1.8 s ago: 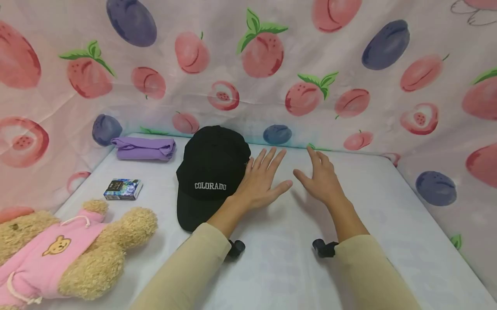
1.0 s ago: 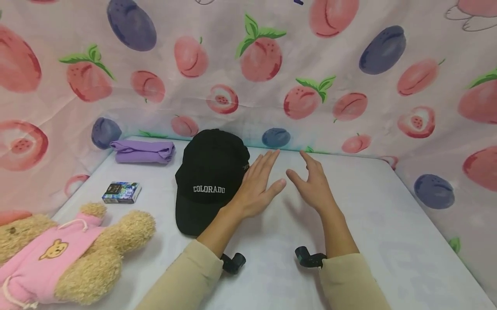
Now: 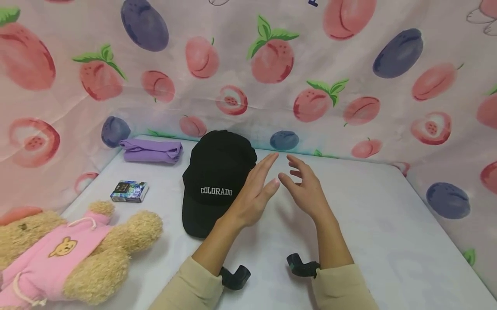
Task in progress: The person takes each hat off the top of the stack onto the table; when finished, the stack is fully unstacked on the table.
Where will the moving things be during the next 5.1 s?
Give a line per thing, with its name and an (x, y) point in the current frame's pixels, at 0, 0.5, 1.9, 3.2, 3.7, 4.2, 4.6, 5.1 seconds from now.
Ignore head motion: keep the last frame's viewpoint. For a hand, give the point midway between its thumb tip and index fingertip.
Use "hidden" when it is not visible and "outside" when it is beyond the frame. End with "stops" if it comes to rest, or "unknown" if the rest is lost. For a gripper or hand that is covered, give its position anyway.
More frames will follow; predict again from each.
black COLORADO baseball cap: (217, 184) (217, 184) (217, 184) (220, 185) (219, 184) (220, 182) (223, 179) (227, 175)
left hand: (280, 165) (275, 161) (211, 150) (207, 175) (208, 175) (210, 172) (210, 169) (213, 163)
right hand: (284, 165) (281, 167) (252, 181) (248, 185) (246, 186) (246, 184) (248, 179) (254, 173)

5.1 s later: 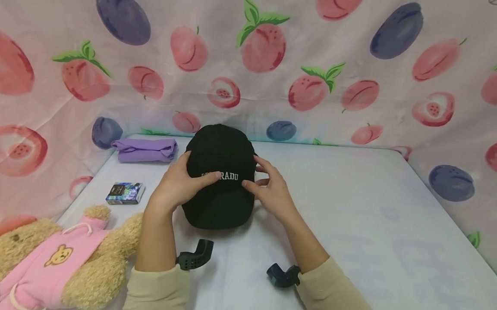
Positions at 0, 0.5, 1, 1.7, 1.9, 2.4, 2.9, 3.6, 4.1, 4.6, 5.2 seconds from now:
black COLORADO baseball cap: (221, 173) (226, 170) (234, 168) (243, 166) (247, 166) (256, 165) (269, 166) (276, 166) (279, 167) (283, 169) (287, 171)
left hand: (206, 161) (211, 157) (216, 155) (224, 154) (229, 154) (237, 154) (251, 155) (258, 156) (262, 157) (265, 159) (269, 161)
right hand: (249, 168) (256, 163) (263, 160) (272, 157) (276, 156) (284, 155) (295, 154) (302, 154) (306, 154) (310, 154) (312, 157)

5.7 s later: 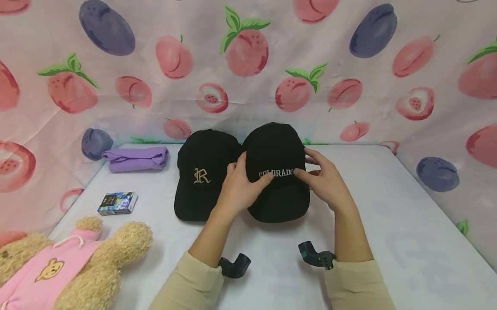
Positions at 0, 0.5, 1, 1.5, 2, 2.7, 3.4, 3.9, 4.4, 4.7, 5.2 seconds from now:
black COLORADO baseball cap: (276, 171) (281, 171) (287, 169) (297, 168) (305, 168) (322, 169) (331, 171) (335, 174) (342, 175) (345, 175) (351, 176)
left hand: (259, 162) (265, 161) (271, 158) (282, 158) (289, 158) (305, 159) (312, 162) (316, 167) (320, 169) (324, 172) (334, 180)
right hand: (300, 158) (306, 158) (312, 156) (321, 157) (328, 157) (344, 157) (355, 159) (359, 162) (367, 164) (372, 165) (378, 168)

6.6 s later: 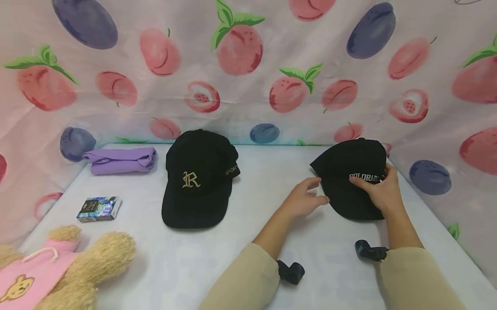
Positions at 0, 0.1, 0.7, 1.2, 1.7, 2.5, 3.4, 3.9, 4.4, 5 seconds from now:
black COLORADO baseball cap: (354, 177) (355, 176) (358, 174) (361, 173) (363, 173) (366, 169) (366, 165) stops
left hand: (326, 188) (324, 190) (314, 196) (302, 201) (288, 206) (259, 193) (218, 173) (178, 170) (170, 172) (165, 176)
right hand: (369, 167) (369, 167) (374, 165) (378, 165) (380, 164) (383, 162) (385, 158) (388, 157) (390, 161) (397, 160)

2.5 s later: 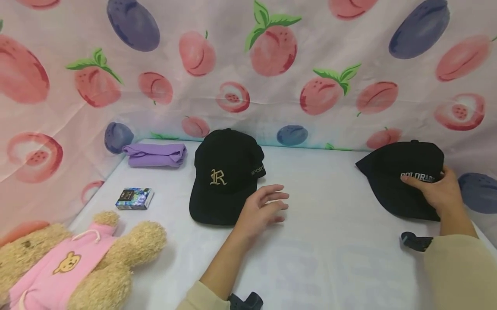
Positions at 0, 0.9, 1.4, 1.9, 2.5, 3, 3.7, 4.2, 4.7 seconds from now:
left hand: (285, 195) (245, 173) (207, 167) (199, 169) (194, 172) (194, 174) (199, 176) stops
right hand: (425, 171) (427, 167) (432, 167) (434, 171) (442, 170) (437, 161) (409, 152) (396, 151) (372, 154)

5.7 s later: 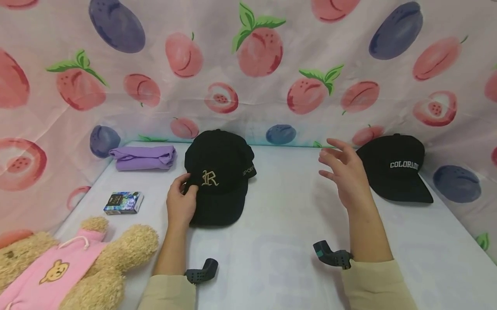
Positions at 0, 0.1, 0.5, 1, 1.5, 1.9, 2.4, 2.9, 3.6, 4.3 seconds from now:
right hand: (324, 144) (319, 145) (303, 150) (290, 156) (273, 161) (257, 169) (248, 176) (243, 182) stops

